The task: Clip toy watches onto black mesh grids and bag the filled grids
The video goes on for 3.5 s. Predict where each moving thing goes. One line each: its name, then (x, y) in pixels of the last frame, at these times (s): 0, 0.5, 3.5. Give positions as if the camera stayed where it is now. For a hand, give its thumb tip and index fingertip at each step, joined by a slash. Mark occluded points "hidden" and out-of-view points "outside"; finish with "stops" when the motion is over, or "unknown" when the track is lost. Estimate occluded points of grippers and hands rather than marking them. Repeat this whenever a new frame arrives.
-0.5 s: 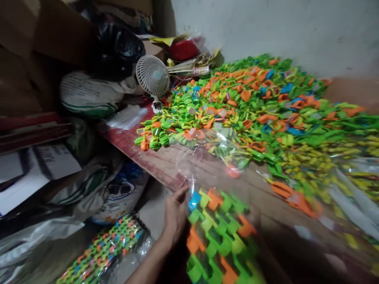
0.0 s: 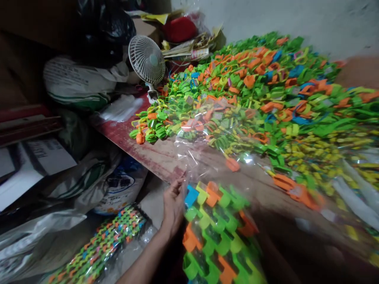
bagged grid of colorful toy watches: (219, 237) (220, 236) (225, 209)

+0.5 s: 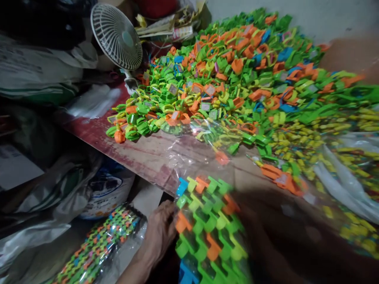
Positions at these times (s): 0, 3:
bagged grid of colorful toy watches: (211, 235) (215, 211)
left hand: (183, 210)/(182, 222) (215, 220)/(241, 201)

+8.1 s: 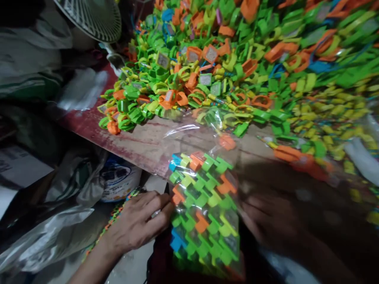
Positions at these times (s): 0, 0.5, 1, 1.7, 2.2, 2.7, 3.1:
bagged grid of colorful toy watches: (204, 213) (204, 230) outside outside (81, 248) outside (120, 207)
left hand: (166, 211)/(173, 209) (159, 282)/outside (70, 248)/(53, 280) outside (38, 261)/(55, 254) (48, 251)/(76, 212) (154, 158)/(163, 119)
right hand: (246, 210)/(239, 215) (250, 265)/(260, 282) (271, 278)/(283, 271) (45, 207)/outside (79, 226)/(82, 233) outside (134, 140)/(124, 139)

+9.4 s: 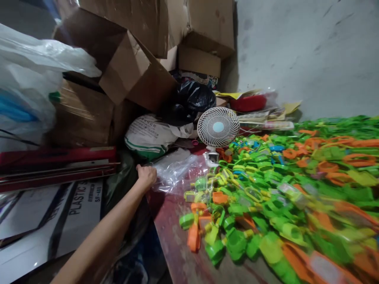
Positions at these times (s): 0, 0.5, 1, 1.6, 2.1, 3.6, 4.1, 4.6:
empty clear plastic bag: (181, 172) (177, 175) (177, 176) (173, 174) (175, 182) (172, 179) (170, 171) (171, 134)
left hand: (161, 162)/(158, 160) (176, 185)/(174, 179) (159, 193)/(165, 185) (160, 194)/(166, 188) (157, 194)/(165, 191) (159, 193)/(165, 190) (159, 193)/(162, 185) (160, 190)/(161, 184)

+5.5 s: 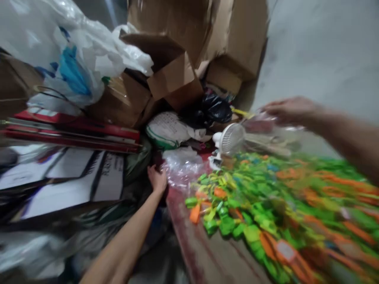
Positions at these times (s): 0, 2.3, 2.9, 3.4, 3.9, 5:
empty clear plastic bag: hidden (194, 275) (206, 257) (190, 256) (193, 256) (195, 264)
left hand: (164, 171)/(159, 166) (151, 268)/(156, 271) (146, 272)/(155, 267) (160, 272)/(163, 269) (157, 274)/(159, 274) (158, 279)/(161, 281)

